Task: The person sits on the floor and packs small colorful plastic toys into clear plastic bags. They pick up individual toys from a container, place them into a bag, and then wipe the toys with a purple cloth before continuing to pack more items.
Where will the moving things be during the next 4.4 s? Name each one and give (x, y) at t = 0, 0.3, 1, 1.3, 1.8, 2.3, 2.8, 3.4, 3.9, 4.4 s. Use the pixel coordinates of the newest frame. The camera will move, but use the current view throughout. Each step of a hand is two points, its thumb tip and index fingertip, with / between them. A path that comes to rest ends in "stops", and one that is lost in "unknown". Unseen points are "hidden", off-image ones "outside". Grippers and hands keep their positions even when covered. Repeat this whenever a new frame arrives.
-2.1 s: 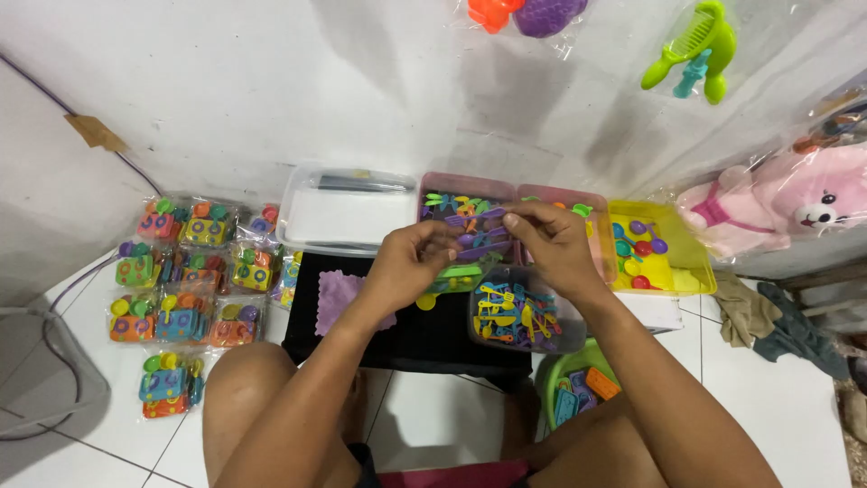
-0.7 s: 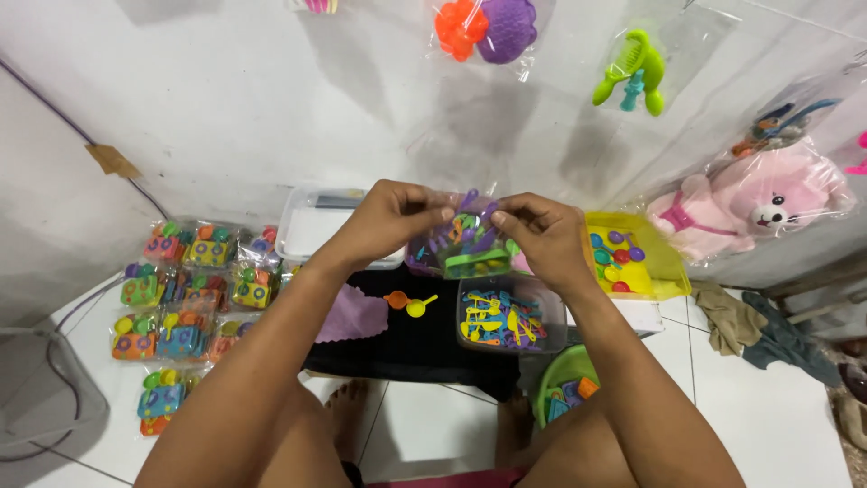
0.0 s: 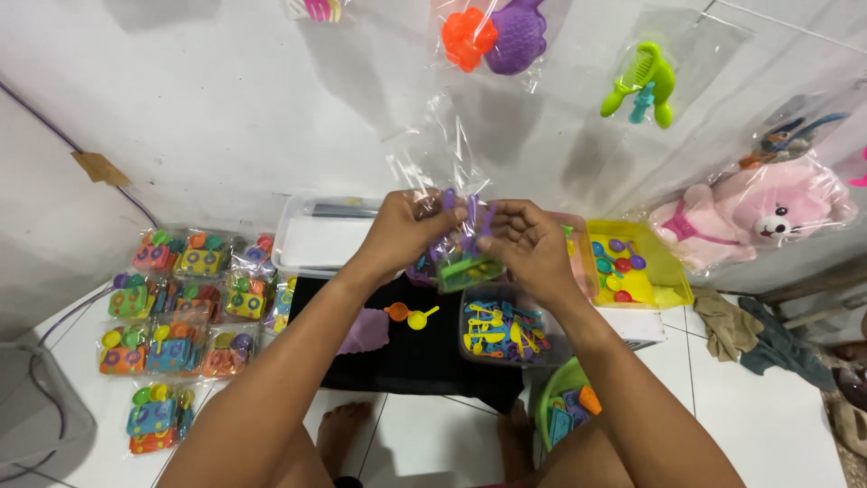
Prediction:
left hand: (469, 217)/(467, 211) (457, 196)/(455, 194) (464, 187)/(465, 191) (449, 184)/(451, 193) (433, 178)/(444, 174) (435, 168)/(441, 161) (444, 178)/(443, 170) (437, 170)/(434, 164) (421, 159)/(421, 147) (439, 178)/(435, 183)
right hand: (479, 243)/(490, 205) (474, 242)/(501, 195) (484, 235)/(504, 199) (482, 238)/(498, 201) (480, 231)/(496, 200) (474, 237)/(484, 216) (477, 232)/(482, 224) (473, 238)/(479, 233) stops

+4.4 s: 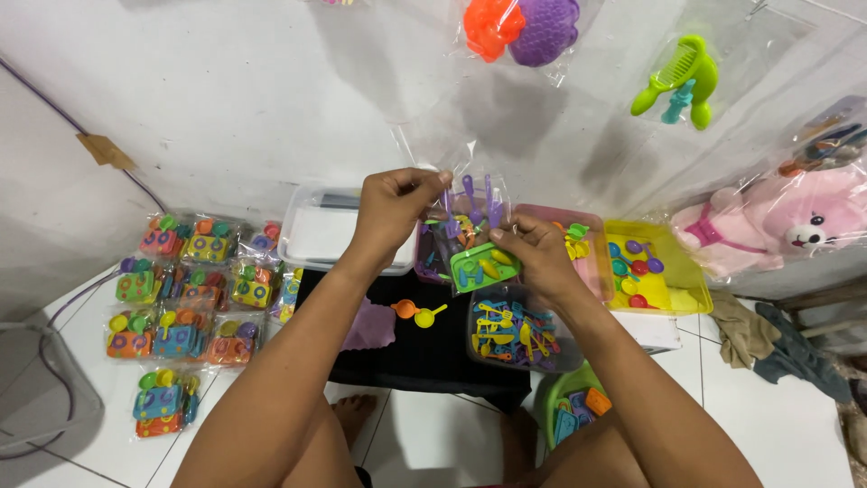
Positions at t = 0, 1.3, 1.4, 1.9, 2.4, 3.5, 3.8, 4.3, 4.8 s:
clear plastic bag with green toy stove and purple utensils: (471, 217) (476, 235) (473, 229) (474, 224) (476, 225) (472, 219) (469, 219) (470, 227) (462, 206)
left hand: (454, 176)/(450, 180) (489, 205)/(478, 211) (473, 200)/(466, 209) (469, 187)/(464, 178) (488, 195)/(476, 186) (455, 183)/(467, 173) (469, 196)/(467, 156) (474, 207)/(464, 180) (441, 166)/(465, 153)
right hand: (486, 232)/(490, 230) (486, 233)/(492, 230) (487, 237)/(493, 222) (491, 242)/(493, 216) (493, 239)/(491, 213) (511, 241)/(500, 213) stops

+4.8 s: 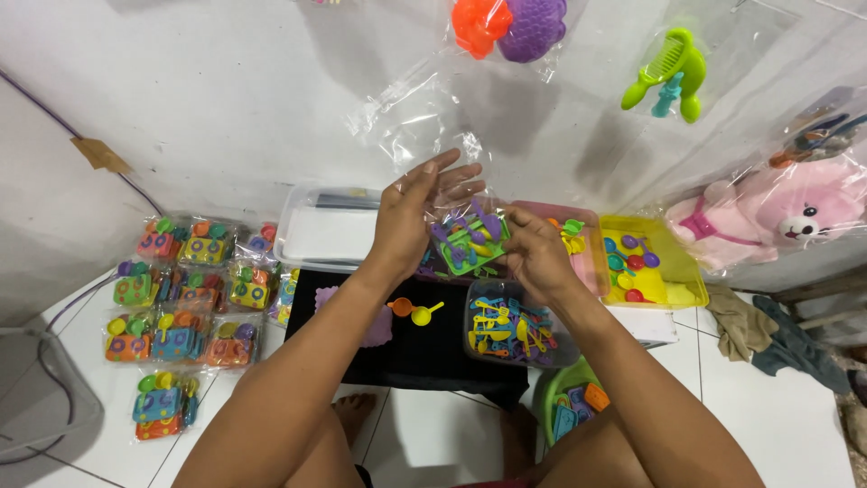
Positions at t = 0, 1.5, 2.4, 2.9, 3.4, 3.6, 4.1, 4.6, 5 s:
clear plastic bag with green toy stove and purple utensils: (455, 203) (452, 210) (466, 279) (502, 272) (474, 276) (460, 284) (421, 260) (446, 262) (436, 258)
left hand: (433, 165)/(457, 151) (436, 186)/(448, 156) (484, 273)/(505, 273) (485, 308)/(500, 285) (468, 238)/(479, 228) (457, 240)/(461, 229) (408, 251)/(411, 239) (460, 285)/(449, 253) (427, 251)/(380, 209)
right hand: (502, 243)/(488, 208) (485, 238)/(476, 214) (508, 225)/(511, 229) (529, 216)/(531, 225) (517, 241)/(514, 230) (515, 247)/(517, 225) (590, 240)/(592, 231) (432, 305)/(430, 287) (460, 248)/(440, 241)

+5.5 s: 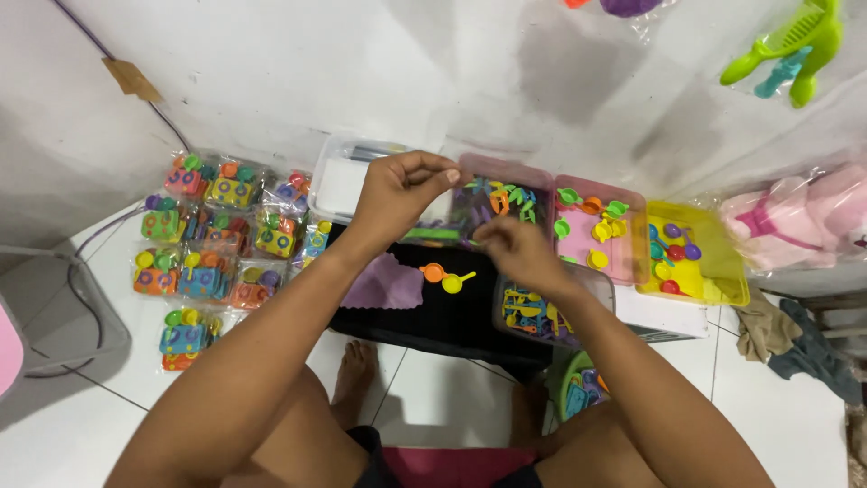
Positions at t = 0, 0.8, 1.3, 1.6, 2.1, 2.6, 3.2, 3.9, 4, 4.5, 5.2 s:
clear plastic bag with green toy stove and purple utensils: (450, 210) (454, 190) (456, 200) (478, 206) (513, 229) (526, 228) (522, 215) (501, 203) (500, 197) (499, 211) (501, 173)
yellow toy frying pan: (454, 283) (441, 284) (472, 278) (541, 225) (613, 153) (591, 166) (548, 226) (528, 197) (524, 193) (484, 206) (500, 197)
left hand: (459, 177)/(461, 162) (463, 152)/(462, 142) (461, 162)/(459, 153) (476, 174)/(473, 165) (520, 209)/(522, 197) (530, 209)/(532, 200) (525, 198)/(527, 186) (505, 165)/(506, 156) (497, 157)/(498, 149) (497, 215)/(490, 176) (505, 210)/(496, 187)
right hand: (489, 245)/(473, 235) (454, 289)/(446, 279) (472, 276)/(470, 256) (544, 220)/(547, 190) (622, 167)/(620, 143) (608, 182)/(596, 155) (562, 203)/(570, 182) (500, 258)/(501, 229) (498, 245)/(505, 231) (514, 232)/(515, 206) (542, 195)/(557, 167)

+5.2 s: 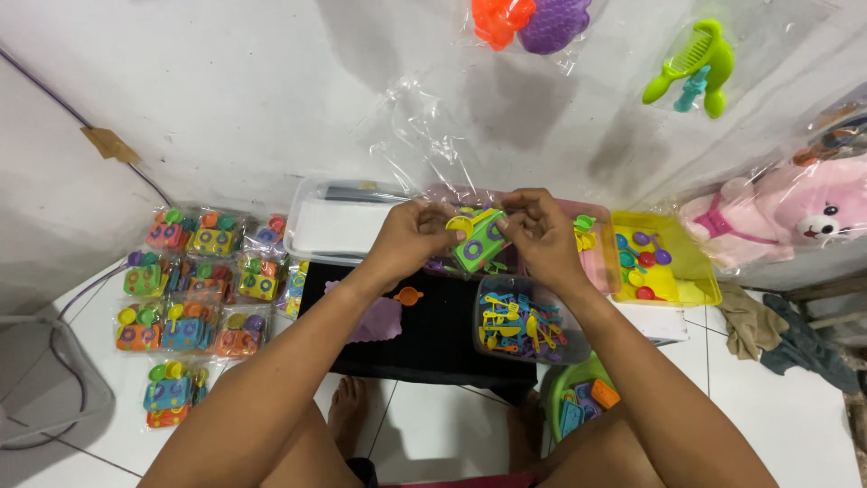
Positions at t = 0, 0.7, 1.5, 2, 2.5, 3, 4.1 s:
yellow toy frying pan: (459, 226) (462, 215) (471, 216) (466, 208) stops
left hand: (465, 238)/(456, 217) (454, 228)/(454, 201) (461, 226)/(461, 217) (459, 213)/(465, 209) stops
right hand: (499, 220)/(509, 193) (502, 218)/(497, 210) (499, 224)/(504, 207) (501, 218)/(510, 205) (505, 217)/(504, 203) (503, 221)/(505, 212) (491, 238)/(496, 212)

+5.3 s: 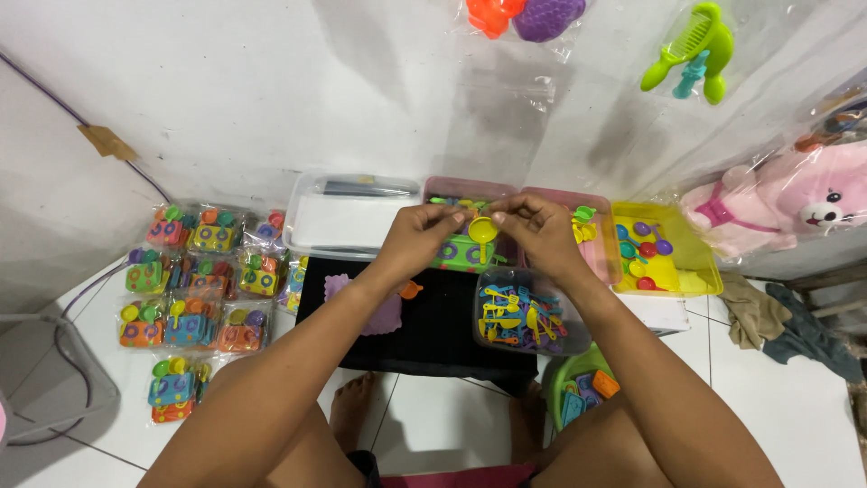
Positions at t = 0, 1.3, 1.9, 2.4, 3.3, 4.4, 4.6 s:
clear plastic bag with green toy stove and purple utensils: (477, 203) (377, 208) (421, 231) (462, 238) (470, 236) (475, 234) (472, 223)
yellow toy frying pan: (482, 232) (378, 242) (409, 259) (444, 267) (457, 269) (470, 266) (471, 256)
small orange toy pot: (409, 289) (397, 288) (514, 154) (500, 179) (508, 185) (501, 194) (489, 175)
left hand: (466, 215)/(471, 209) (368, 187)/(377, 178) (409, 208)/(418, 201) (452, 223)/(462, 218) (460, 227)/(471, 220) (465, 220)/(476, 213) (459, 210)/(471, 203)
right hand: (492, 216)/(494, 202) (400, 297)/(406, 291) (520, 168)/(527, 151) (495, 202)/(502, 187) (509, 195)/(506, 174) (512, 192)/(537, 131) (517, 201)/(543, 133)

